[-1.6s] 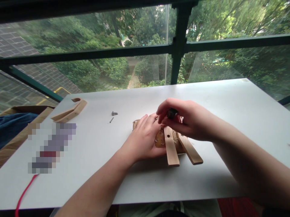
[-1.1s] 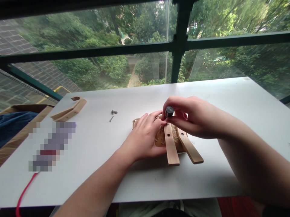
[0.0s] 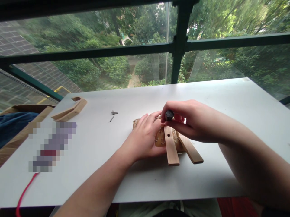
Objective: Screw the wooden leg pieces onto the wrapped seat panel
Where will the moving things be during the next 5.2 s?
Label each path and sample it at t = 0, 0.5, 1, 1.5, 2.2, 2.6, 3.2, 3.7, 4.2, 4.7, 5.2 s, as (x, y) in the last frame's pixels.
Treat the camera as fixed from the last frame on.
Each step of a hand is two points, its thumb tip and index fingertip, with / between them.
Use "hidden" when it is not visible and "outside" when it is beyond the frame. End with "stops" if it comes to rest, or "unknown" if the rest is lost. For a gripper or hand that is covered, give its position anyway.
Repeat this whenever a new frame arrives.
black-handled screwdriver: (169, 116) (170, 115) (174, 115) (173, 110) (177, 114) (174, 115) (175, 110) (177, 111) (177, 112) (175, 108) (175, 108)
right hand: (169, 124)/(166, 122) (167, 122)/(165, 120) (168, 119)/(163, 117) (174, 116)/(167, 111) (170, 118)/(177, 119) (175, 124)/(168, 120) (177, 116)/(170, 114) (170, 116)/(177, 115) (170, 119)/(168, 118) (177, 113)/(171, 111) (170, 114)/(176, 112)

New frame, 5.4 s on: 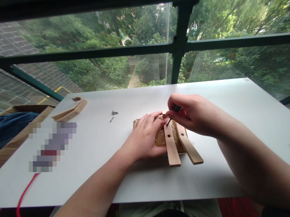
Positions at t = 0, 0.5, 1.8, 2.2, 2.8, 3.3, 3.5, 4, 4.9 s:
right hand: (170, 114)/(175, 114) (176, 116)/(169, 113) (179, 120)/(168, 115) (176, 115)/(169, 110) (168, 120)/(166, 117) (172, 115)/(168, 115) (172, 115)/(170, 114) (169, 118)/(177, 117) (175, 119)/(163, 111)

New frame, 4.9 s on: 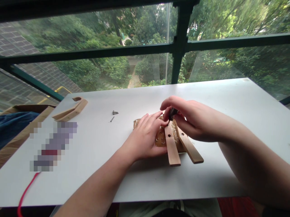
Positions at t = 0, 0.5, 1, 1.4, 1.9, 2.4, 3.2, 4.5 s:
right hand: (175, 119)/(164, 111) (166, 122)/(170, 120) (167, 117)/(171, 115) (174, 121)/(168, 116) (171, 122)/(172, 117) (169, 121)/(168, 118) (174, 116)/(171, 114) (175, 112)/(173, 111)

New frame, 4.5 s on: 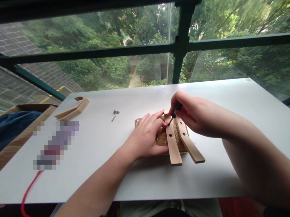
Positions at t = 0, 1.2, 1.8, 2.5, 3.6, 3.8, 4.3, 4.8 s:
black-handled screwdriver: (177, 108) (175, 113) (171, 120) (172, 115) stops
right hand: (177, 112)/(175, 110) (170, 118)/(168, 119) (170, 126)/(169, 124) (173, 123)/(161, 113) (173, 124)/(165, 120) (177, 120)/(169, 119) (170, 122)/(169, 121) (178, 120)/(166, 117)

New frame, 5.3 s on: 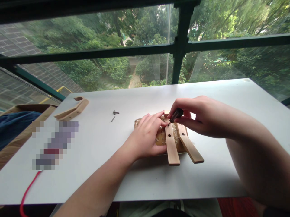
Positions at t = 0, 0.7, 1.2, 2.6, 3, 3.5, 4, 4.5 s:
left hand: (170, 146)/(167, 128) (169, 144)/(167, 128) (169, 145)/(168, 127) (169, 145)/(168, 123) (163, 145)/(170, 120) (167, 146)/(170, 120) (165, 146)/(171, 121) (169, 158)/(173, 120)
right hand: (177, 121)/(175, 118) (175, 124)/(166, 122) (175, 123)/(172, 121) (179, 118)/(171, 115) (176, 122)/(177, 118) (175, 123)/(180, 118) (175, 124)/(180, 117) (177, 120)/(177, 116)

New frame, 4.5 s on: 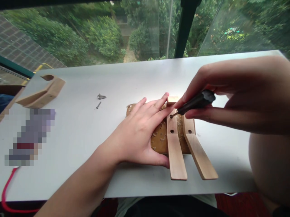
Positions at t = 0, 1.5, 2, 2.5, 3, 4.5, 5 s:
black-handled screwdriver: (195, 102) (190, 96) (187, 96) (190, 99) (196, 110) (193, 103) (200, 102)
left hand: (170, 159)/(178, 109) (171, 147)/(175, 107) (171, 147)/(175, 113) (173, 148)/(176, 114) (169, 148)/(176, 112) (169, 148)/(178, 118) (169, 148)/(178, 117)
right hand: (190, 113)/(190, 105) (176, 105)/(185, 102) (195, 109)/(176, 101) (176, 110)/(198, 105) (199, 115)/(186, 111) (200, 111)/(182, 97) (185, 111)/(206, 110)

